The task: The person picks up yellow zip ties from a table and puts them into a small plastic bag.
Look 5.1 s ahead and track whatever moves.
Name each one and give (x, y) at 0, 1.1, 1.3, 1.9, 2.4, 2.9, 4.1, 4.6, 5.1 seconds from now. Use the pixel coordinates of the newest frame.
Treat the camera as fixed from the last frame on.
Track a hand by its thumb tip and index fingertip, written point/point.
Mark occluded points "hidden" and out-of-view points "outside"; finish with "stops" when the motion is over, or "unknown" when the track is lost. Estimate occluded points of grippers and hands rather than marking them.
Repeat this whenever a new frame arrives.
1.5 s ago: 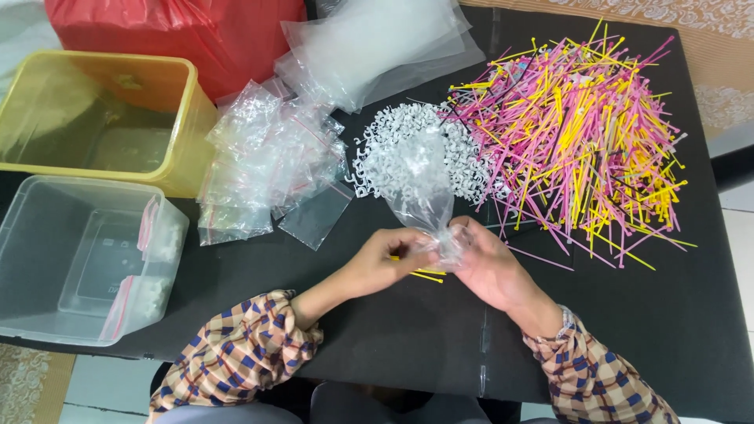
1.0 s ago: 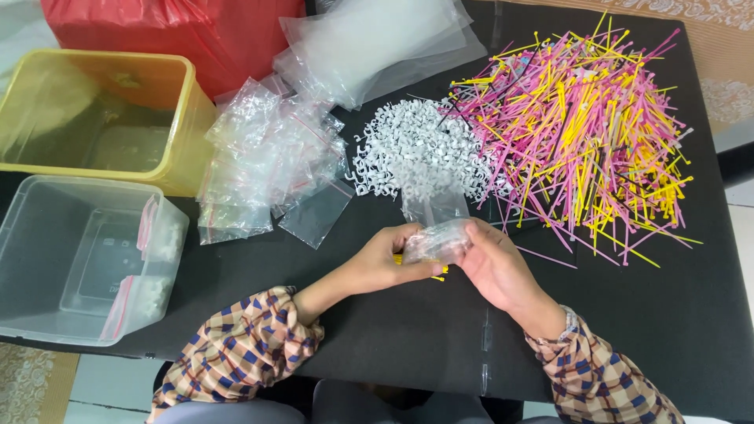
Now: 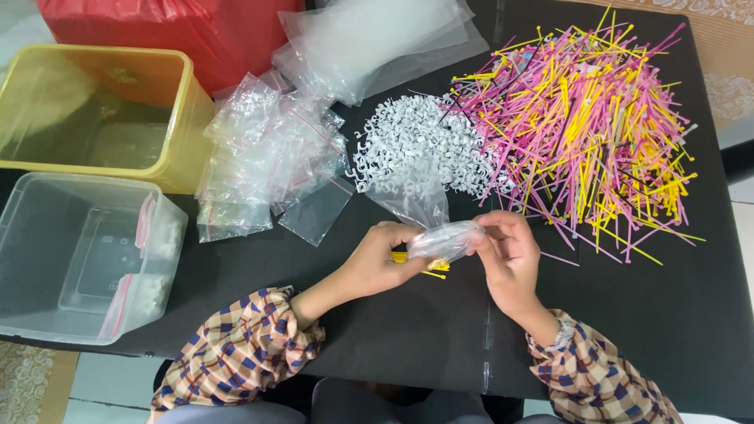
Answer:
long clear plastic bag: (426, 216) (417, 209) (417, 208) (431, 201) (429, 227) (434, 214) (357, 219) (363, 232) (389, 249)
bundle of yellow zip ties: (422, 264) (422, 264) (422, 264) (422, 264) (422, 264) (422, 264) (399, 252) (409, 234) (369, 247)
left hand: (431, 257)/(421, 261) (432, 258)/(436, 253) (434, 256)/(436, 253) (437, 276)/(440, 258) (389, 239)/(393, 218) (371, 213)/(364, 181) (383, 254)/(379, 183) (400, 271)/(395, 201) (415, 292)/(415, 215)
right hand: (475, 235)/(482, 225) (461, 247)/(457, 216) (468, 238)/(457, 197) (465, 252)/(485, 185) (464, 248)/(467, 199) (470, 234)/(469, 186) (440, 255)/(436, 248) (465, 248)/(457, 241) (442, 263)/(433, 251)

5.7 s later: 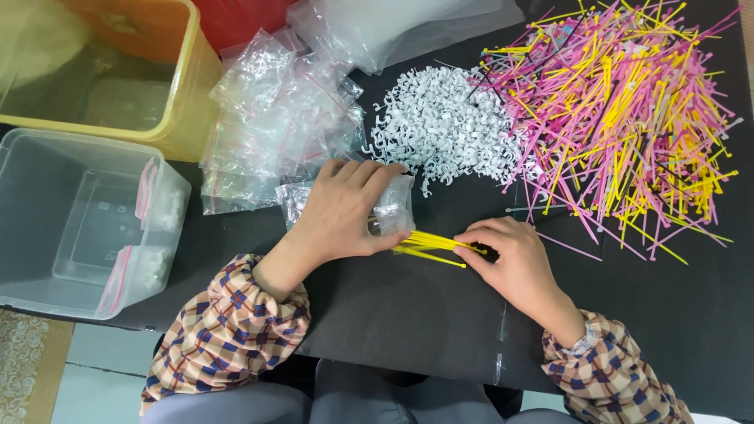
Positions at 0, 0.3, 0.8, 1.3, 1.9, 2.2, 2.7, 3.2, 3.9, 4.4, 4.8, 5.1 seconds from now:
long clear plastic bag: (375, 205) (375, 207) (403, 241) (386, 210) (379, 201) (383, 209) (413, 255) (379, 197) (381, 201) (386, 210) (413, 248) (384, 202)
small bunch of yellow zip ties: (442, 243) (460, 232) (459, 248) hidden hidden hidden hidden hidden hidden hidden hidden hidden
small bunch of yellow zip ties: hidden hidden hidden hidden (468, 215) (491, 202) (447, 263) hidden hidden hidden hidden hidden
small bunch of yellow zip ties: hidden hidden hidden hidden hidden hidden hidden hidden (437, 245) (482, 210) (445, 257) hidden
left hand: (409, 232)/(402, 169) (412, 236)/(406, 170) (435, 280)/(441, 210) (416, 251)/(401, 173) (413, 225)/(402, 162) (418, 232)/(407, 171) (444, 290)/(453, 229) (409, 226)/(388, 153) (409, 225)/(394, 160) (415, 238)/(404, 177) (437, 280)/(441, 215) (414, 237)/(393, 165)
right hand: (460, 246)/(458, 239) (480, 241)/(476, 234) (460, 259)/(455, 242) (461, 248)/(460, 227) (502, 229)/(499, 224) (532, 223)/(530, 215) (446, 270)/(444, 258) (463, 244)/(462, 237) (468, 251)/(469, 245) (519, 228)/(518, 227) (456, 262)/(458, 241) (457, 258)/(459, 225)

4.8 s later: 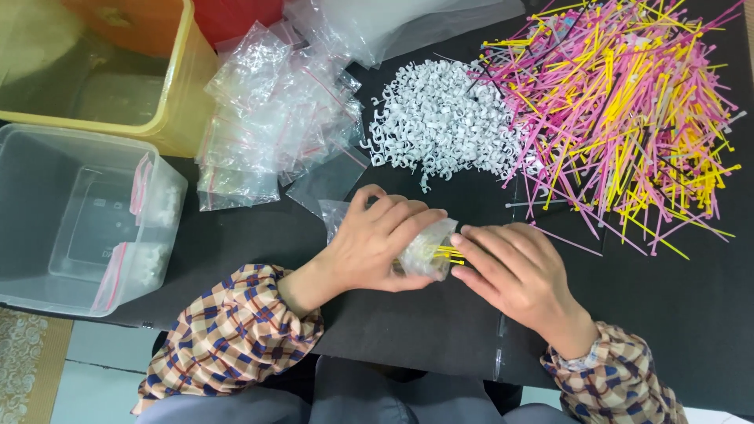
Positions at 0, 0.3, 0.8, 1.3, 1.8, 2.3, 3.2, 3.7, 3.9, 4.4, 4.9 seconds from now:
long clear plastic bag: (412, 245) (383, 199) (374, 193) (379, 203) (379, 205) (381, 204) (360, 186) (376, 206) (385, 223) (385, 253) (430, 238)
bundle of yellow zip ties: hidden hidden hidden hidden hidden hidden hidden hidden hidden (363, 277) (426, 252)
small bunch of yellow zip ties: (429, 254) (429, 254) (429, 254) (434, 252) (427, 251) (488, 207) hidden hidden hidden hidden hidden
single yellow zip tie: (435, 235) (435, 235) (435, 235) (435, 235) (435, 235) (435, 235) (435, 235) (443, 221) (467, 217) (442, 232) hidden
left hand: (437, 277)/(441, 211) (413, 233)/(392, 160) (405, 222)/(383, 153) (412, 234)/(397, 166) (414, 235)/(399, 167) (413, 232)/(395, 170) (395, 214)/(356, 143) (409, 235)/(396, 165) (411, 256)/(410, 186) (411, 200)/(452, 250) (411, 189)/(442, 222)
right hand: (457, 259)/(458, 238) (458, 255)/(460, 221) (448, 267)/(453, 260) (454, 264)/(457, 250) (446, 263)/(452, 252) (512, 232)/(509, 217) (457, 237)/(457, 226) (474, 233)/(475, 229) (512, 225)/(509, 221) (479, 242)/(465, 218) (483, 226)/(476, 220)

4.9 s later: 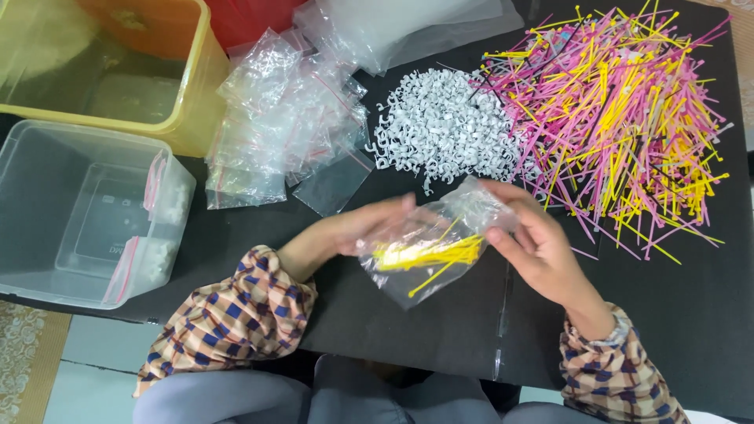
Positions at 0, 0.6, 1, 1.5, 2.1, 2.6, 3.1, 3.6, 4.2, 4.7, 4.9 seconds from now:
long clear plastic bag: (434, 241) (445, 259) (456, 240) (450, 246) (449, 238) (442, 253) (440, 261) (437, 262) (443, 249) (441, 241) (442, 241)
bundle of yellow zip ties: (430, 254) (431, 267) (440, 253) (441, 254) (437, 247) (432, 254) (429, 253) (433, 253) (432, 228) stops
left hand: (417, 193)/(445, 226) (423, 253)/(437, 228) (433, 227)/(448, 211) (439, 233)/(446, 225) (437, 222)/(441, 220) (447, 236)/(452, 232) (447, 242)/(452, 241) (446, 243)/(451, 241) (453, 248)/(455, 237) (443, 227)/(442, 219) (443, 221)/(440, 213)
right hand: (486, 230)/(479, 225) (488, 259)/(477, 257) (485, 230)/(482, 224) (474, 244)/(465, 242) (493, 252)/(490, 248) (470, 284)/(471, 276) (470, 286)/(450, 279) (466, 295)/(439, 284) (467, 263)/(456, 261) (470, 271)/(462, 249) (486, 265)/(473, 239)

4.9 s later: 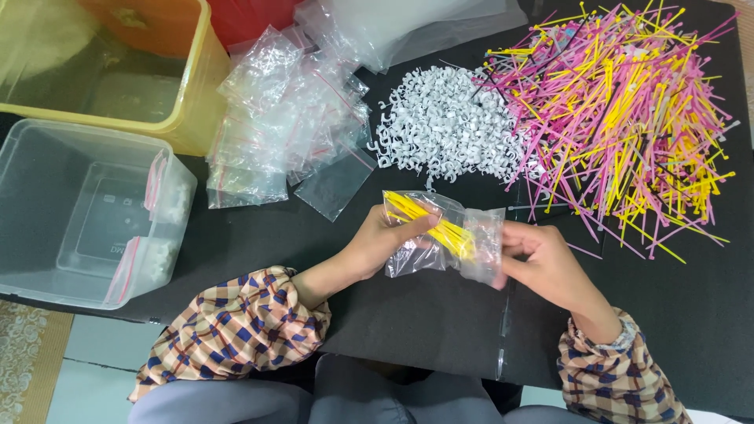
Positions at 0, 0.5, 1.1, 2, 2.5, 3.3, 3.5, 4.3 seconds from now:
long clear plastic bag: (443, 238) (442, 239) (445, 239) (439, 235) (447, 252) (448, 220) (441, 223) (447, 214)
bundle of yellow zip ties: (429, 225) (427, 226) (427, 227) (418, 226) (420, 243) (399, 214) stops
left hand: (444, 218)/(441, 210) (443, 215)/(438, 208) (445, 220)/(440, 210) (440, 222)/(428, 210) (444, 241)/(431, 225) (410, 210)/(414, 206) (411, 212)/(415, 207) (415, 201)/(396, 192)
right hand: (487, 262)/(475, 237) (483, 268)/(468, 234) (475, 263)/(475, 236) (459, 261)/(465, 260) (556, 202)/(511, 175) (532, 220)/(532, 194) (503, 257)/(517, 209) (500, 241)/(499, 234)

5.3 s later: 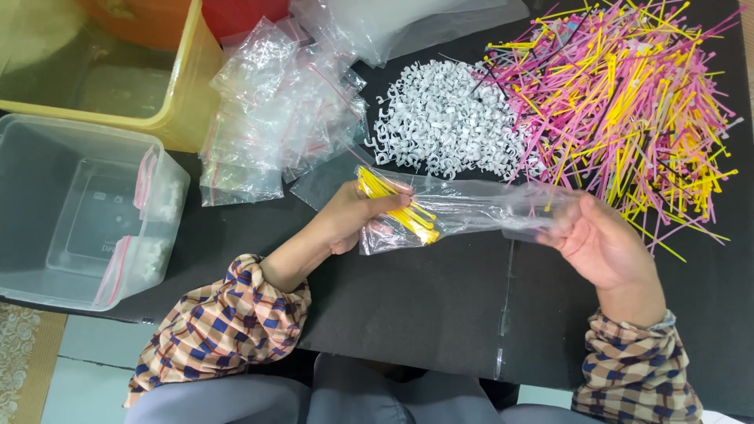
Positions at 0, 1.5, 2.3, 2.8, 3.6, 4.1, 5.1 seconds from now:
long clear plastic bag: (465, 212) (453, 240) (430, 250) (429, 258) (426, 264) (426, 265) (416, 274)
bundle of yellow zip ties: (398, 206) (383, 263) (370, 274) (369, 279) (379, 284) (379, 283) (383, 295)
left hand: (408, 197)/(411, 193) (396, 252)/(388, 242) (404, 292)/(385, 232) (400, 298)/(391, 237) (409, 303)/(394, 241) (400, 294)/(384, 237) (432, 237)/(421, 211)
right hand: (585, 197)/(564, 219) (563, 235)/(548, 199) (525, 285)/(503, 242) (543, 252)/(536, 222) (451, 248)/(458, 201) (451, 253)/(461, 200) (459, 247)/(456, 194)

